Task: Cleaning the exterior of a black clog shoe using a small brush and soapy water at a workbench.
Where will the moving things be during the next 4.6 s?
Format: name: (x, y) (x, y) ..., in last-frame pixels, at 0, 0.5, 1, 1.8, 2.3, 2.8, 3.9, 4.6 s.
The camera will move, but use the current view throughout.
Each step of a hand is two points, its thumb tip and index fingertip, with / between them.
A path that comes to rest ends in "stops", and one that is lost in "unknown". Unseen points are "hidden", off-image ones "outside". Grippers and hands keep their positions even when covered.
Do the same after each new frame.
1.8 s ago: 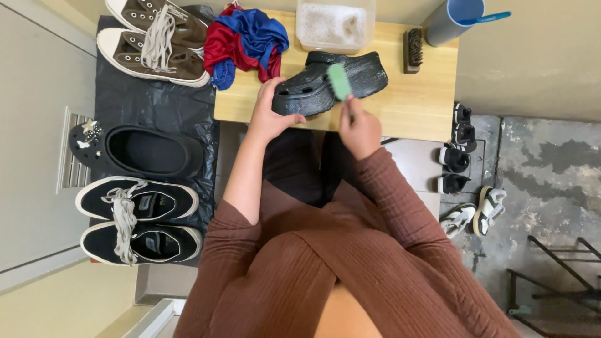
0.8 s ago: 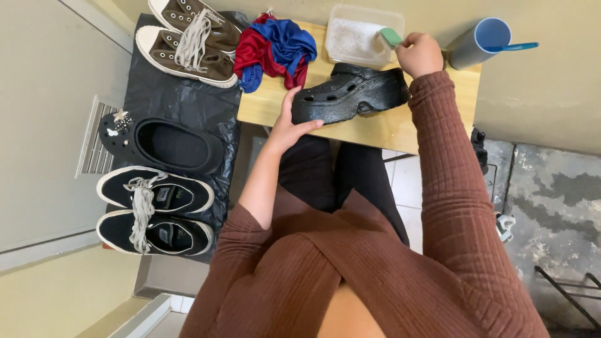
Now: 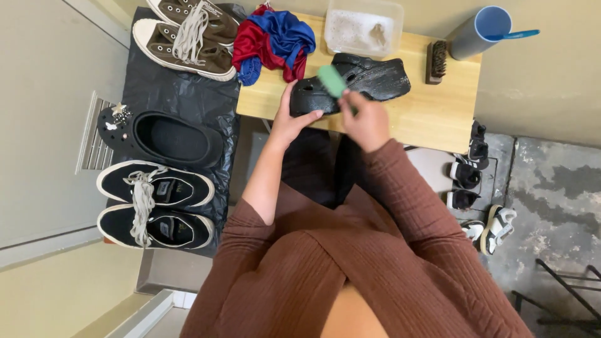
black platform clog: (351, 83) (353, 79) (353, 81) (349, 81) (354, 76) (353, 80) (351, 100) (352, 104)
green scrub brush: (334, 84) (317, 95) (343, 78) (358, 76) (354, 96) (386, 86) (383, 38) (415, 42)
left hand: (326, 111)/(298, 77) (321, 107)/(297, 74) (324, 130)/(302, 69) (322, 122)/(301, 70) (325, 97)/(303, 68) (329, 99)/(300, 68) (321, 125)/(303, 79) (322, 128)/(300, 88)
right hand: (341, 102)/(343, 101) (325, 113)/(328, 111) (340, 96)/(343, 95) (359, 95)/(361, 93) (361, 114)/(362, 113) (389, 102)/(391, 102) (392, 47)/(390, 54) (419, 57)/(421, 63)

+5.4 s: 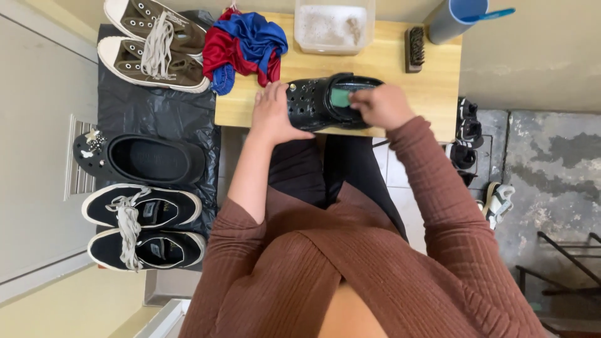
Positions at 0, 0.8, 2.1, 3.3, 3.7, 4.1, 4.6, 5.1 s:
green scrub brush: (344, 98) (349, 90) (356, 96) (358, 108) (350, 104) (368, 101) (363, 96) (338, 91)
left hand: (312, 141)/(288, 85) (310, 132)/(288, 85) stops
right hand: (348, 105)/(347, 100) (360, 92)/(361, 89) (372, 99)/(369, 104) (373, 105)/(373, 107) (367, 104)/(367, 106) (383, 99)/(393, 107) (372, 96)/(375, 95) (353, 86)/(344, 92)

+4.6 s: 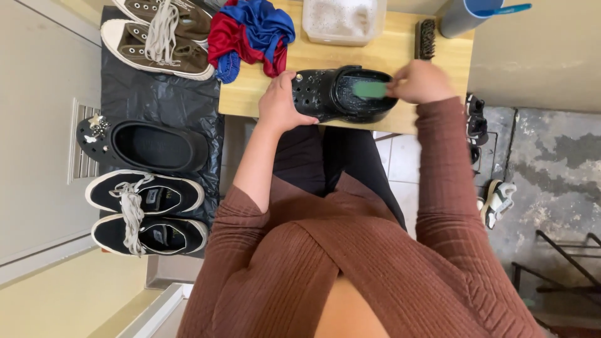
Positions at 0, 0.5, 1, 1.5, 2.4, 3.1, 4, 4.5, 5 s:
green scrub brush: (373, 89) (348, 84) (370, 78) (378, 75) (345, 83) (347, 93) (370, 87) (305, 95) (307, 81)
right hand: (383, 90)/(385, 89) (363, 79)/(354, 85) (388, 74)/(400, 83) (402, 77)/(413, 77) (360, 80)/(361, 85) (356, 84)/(360, 92) (390, 98)/(397, 100) (311, 119)/(316, 117) (308, 104)/(313, 102)

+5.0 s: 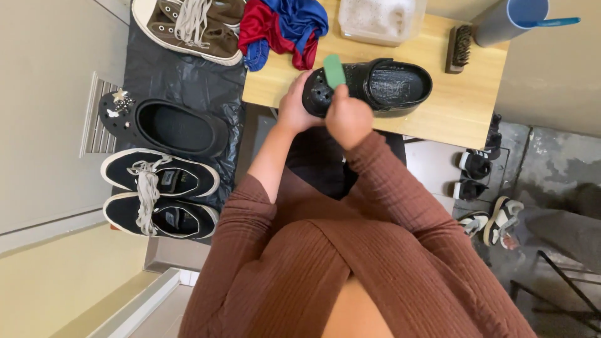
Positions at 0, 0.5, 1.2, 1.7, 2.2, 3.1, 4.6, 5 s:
black platform clog: (366, 88) (374, 81) (379, 82) (376, 79) (376, 80) (376, 96) (378, 98) (395, 89)
green scrub brush: (335, 75) (356, 92) (404, 85) (392, 90) (348, 101) (414, 75) (407, 64) (358, 88)
left hand: (332, 121)/(311, 69) (339, 124)/(316, 70) (350, 121)/(323, 68) (351, 121)/(315, 75) (346, 125)/(315, 74) (347, 123)/(343, 84) (350, 125)/(350, 87) (356, 116)/(346, 78)
right hand: (334, 99)/(339, 97) (360, 117)/(366, 113) (398, 113)/(399, 117) (391, 113)/(390, 121) (353, 125)/(357, 131) (415, 94)/(419, 98) (414, 82)/(410, 88) (368, 114)/(371, 117)

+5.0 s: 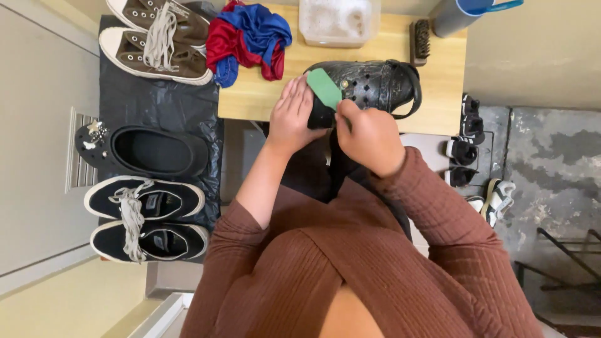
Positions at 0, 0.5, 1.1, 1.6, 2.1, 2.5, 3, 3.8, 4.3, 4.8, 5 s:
black platform clog: (362, 88) (357, 84) (352, 81) (348, 80) (342, 75) (330, 87) (332, 89) stops
green scrub brush: (327, 92) (334, 100) (349, 104) (342, 109) (335, 111) (389, 83) (390, 86) (386, 75) (356, 92) (384, 77) (362, 94)
left hand: (331, 119)/(314, 84) (331, 122)/(307, 75) (324, 124)/(297, 79) (321, 121)/(289, 81) (316, 120)/(288, 89) (299, 127)/(281, 76) (302, 129)/(280, 74) (318, 111)/(290, 70) stops
right hand: (340, 115)/(344, 118) (337, 128)/(342, 133) (358, 122)/(360, 134) (349, 124)/(351, 134) (344, 127)/(347, 135) (388, 105)/(389, 109) (401, 103)/(404, 99) (398, 69)/(412, 78) (375, 89)/(390, 100) (392, 72)/(411, 81) (377, 89)/(383, 93)

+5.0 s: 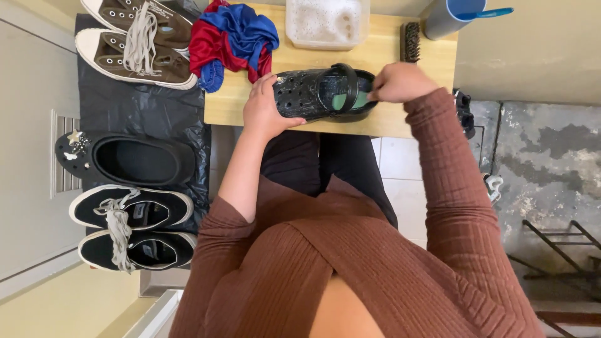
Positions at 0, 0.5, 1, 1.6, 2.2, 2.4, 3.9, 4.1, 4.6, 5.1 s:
green scrub brush: (349, 100) (370, 91) (332, 100) (367, 74) (332, 73) (369, 74) (360, 99) (355, 98) (344, 95) (334, 95)
right hand: (364, 96)/(371, 99) (380, 86)/(394, 91) (339, 95)/(354, 95) (371, 70)/(388, 79) (359, 75)/(363, 78) (387, 73)/(408, 80) (372, 96)/(393, 102) (348, 101)/(346, 105) (352, 93)/(363, 91) (353, 93)/(365, 93)

